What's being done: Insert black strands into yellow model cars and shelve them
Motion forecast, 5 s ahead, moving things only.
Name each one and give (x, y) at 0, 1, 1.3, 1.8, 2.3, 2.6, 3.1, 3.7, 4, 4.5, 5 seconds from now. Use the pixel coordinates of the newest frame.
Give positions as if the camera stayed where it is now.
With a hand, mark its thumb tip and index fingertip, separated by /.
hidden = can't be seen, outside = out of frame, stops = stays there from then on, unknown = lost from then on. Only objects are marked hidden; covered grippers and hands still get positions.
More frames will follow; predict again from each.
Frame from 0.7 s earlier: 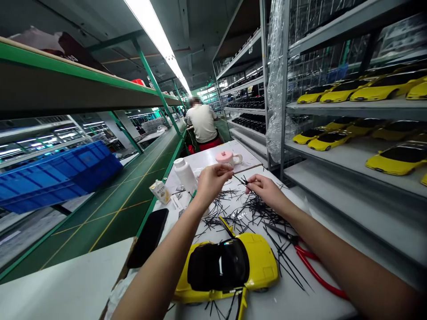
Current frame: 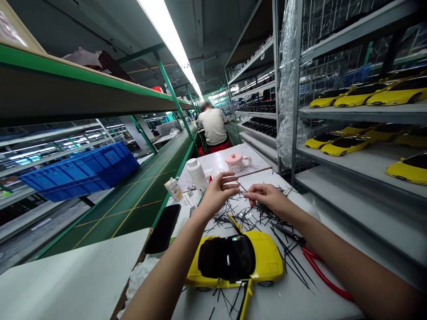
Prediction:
thin metal pick tool: hidden hidden hidden (205, 197) (212, 182) (241, 212) (245, 271) (245, 270) (246, 270) (256, 285) (237, 282)
single black strand: (242, 188) (202, 226) (202, 225) (191, 220) (199, 217) (202, 219) (206, 219) (208, 221) (208, 222) (209, 217) (204, 223)
left hand: (242, 189)/(238, 178) (205, 220)/(203, 210) (205, 219)/(204, 210) (192, 215)/(191, 210) (200, 220)/(200, 214) (203, 219)/(203, 214) (208, 219)/(207, 212) (211, 220)/(209, 214) (212, 220)/(209, 214) (212, 219)/(210, 213) (209, 220)/(206, 214)
right hand: (244, 195)/(247, 200) (318, 215)/(323, 206) (310, 217)/(321, 202) (202, 201)/(203, 196) (211, 171)/(215, 177) (238, 203)/(242, 216) (257, 260)/(263, 276) (253, 268)/(256, 280) (256, 273)/(258, 282) (254, 285)/(258, 299) (251, 289)/(247, 296)

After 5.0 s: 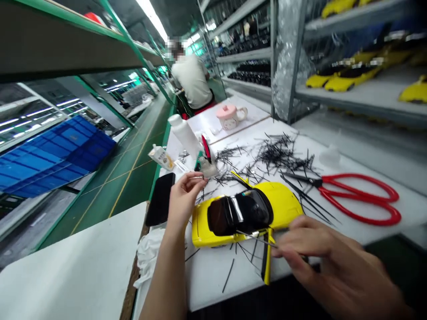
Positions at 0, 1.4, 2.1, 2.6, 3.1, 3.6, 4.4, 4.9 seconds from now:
translucent glue bottle with nozzle: (331, 156) (331, 156) (331, 156) (331, 148) (327, 166) (307, 251) hidden hidden
single black strand: (203, 185) (228, 210) (242, 229) (242, 222) (240, 214) stops
left hand: (208, 181)/(203, 175) (231, 213)/(224, 201) (250, 235)/(240, 227) (244, 221)/(227, 216) (244, 214)/(224, 217) (245, 215)/(230, 216) stops
right hand: (282, 244)/(282, 254) (240, 213)/(226, 218) (255, 236)/(240, 238) (320, 152)/(327, 139) unknown

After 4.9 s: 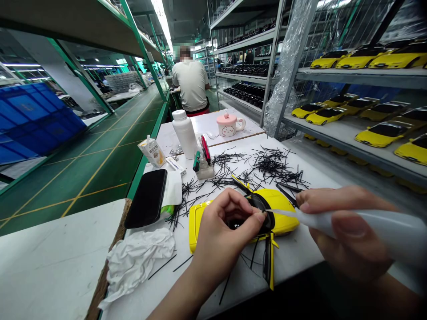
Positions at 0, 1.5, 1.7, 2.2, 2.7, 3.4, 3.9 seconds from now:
translucent glue bottle with nozzle: hidden (326, 151) (321, 158) (326, 162) stops
black tweezers: (288, 196) (288, 196) (288, 196) (315, 209) hidden hidden (320, 240)
single black strand: (264, 212) (255, 198) (256, 198) (258, 201) (244, 196) (246, 196) (255, 238)
left hand: (267, 214)/(249, 215) (258, 201)/(238, 205) (260, 201)/(238, 204) (260, 204)/(234, 209) (247, 198)/(223, 206) (248, 200)/(224, 207) (206, 183)/(202, 176)
right hand: (304, 211)/(313, 222) (314, 156)/(309, 150) (309, 163)/(310, 158) (302, 199)/(305, 203) (289, 219)/(311, 214) (280, 216)/(300, 212) (280, 251)/(285, 248)

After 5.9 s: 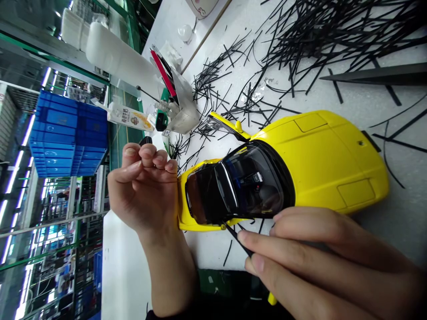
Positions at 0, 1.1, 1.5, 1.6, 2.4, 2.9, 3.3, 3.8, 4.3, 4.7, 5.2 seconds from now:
black tweezers: (248, 250) (245, 248) (244, 248) (243, 249) hidden hidden hidden hidden hidden (310, 292) hidden
left hand: (142, 167)/(129, 162) (142, 166)/(130, 161) (141, 167)/(129, 162) (143, 166)/(127, 162) (127, 198)/(99, 209) (193, 252)/(195, 274) (201, 247)/(198, 265) (212, 240)/(197, 278) (213, 238)/(207, 277) (227, 230)/(229, 264) (220, 237)/(224, 262)

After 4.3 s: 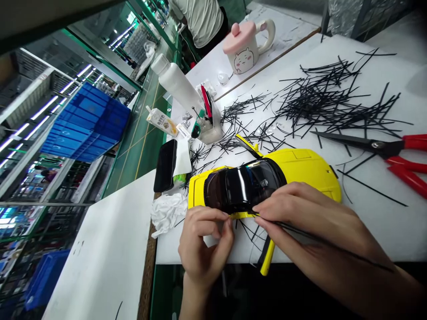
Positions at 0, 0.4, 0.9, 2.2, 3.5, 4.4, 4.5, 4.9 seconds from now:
yellow model car with open doors: (260, 185) (260, 185) (260, 185) (235, 199) (214, 215) stops
left hand: (225, 221)/(221, 241) (235, 218)/(237, 236) (231, 219)/(234, 234) (209, 211)/(200, 213) (204, 206)/(197, 208) (205, 207)/(198, 210) (204, 207)/(196, 211) (205, 207)/(194, 214)
right hand: (272, 221)/(258, 232) (286, 232)/(266, 245) unknown

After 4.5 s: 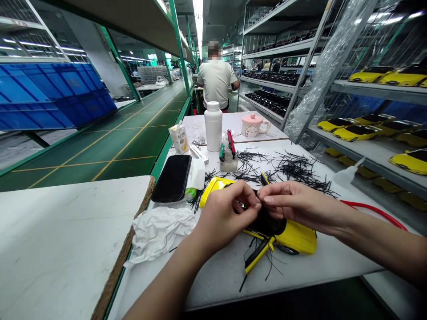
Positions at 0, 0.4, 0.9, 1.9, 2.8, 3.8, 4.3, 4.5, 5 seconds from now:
black tweezers: hidden hidden hidden hidden hidden (376, 243) (328, 217) (327, 214) (385, 194)
left hand: (258, 208)/(252, 210) (258, 208)/(249, 212) (258, 208)/(249, 213) (258, 208)/(247, 212) (241, 219)/(245, 211) (246, 222)/(250, 217) (246, 220)/(250, 221) (247, 221)/(250, 223) (246, 224)/(248, 219)
right hand: (264, 204)/(259, 203) (264, 206)/(259, 204) (265, 206)/(258, 204) (268, 203)/(266, 207) (274, 211)/(273, 217) (280, 224)/(282, 231) (319, 221)/(319, 218) (336, 220)/(330, 218) (339, 200)/(337, 201)

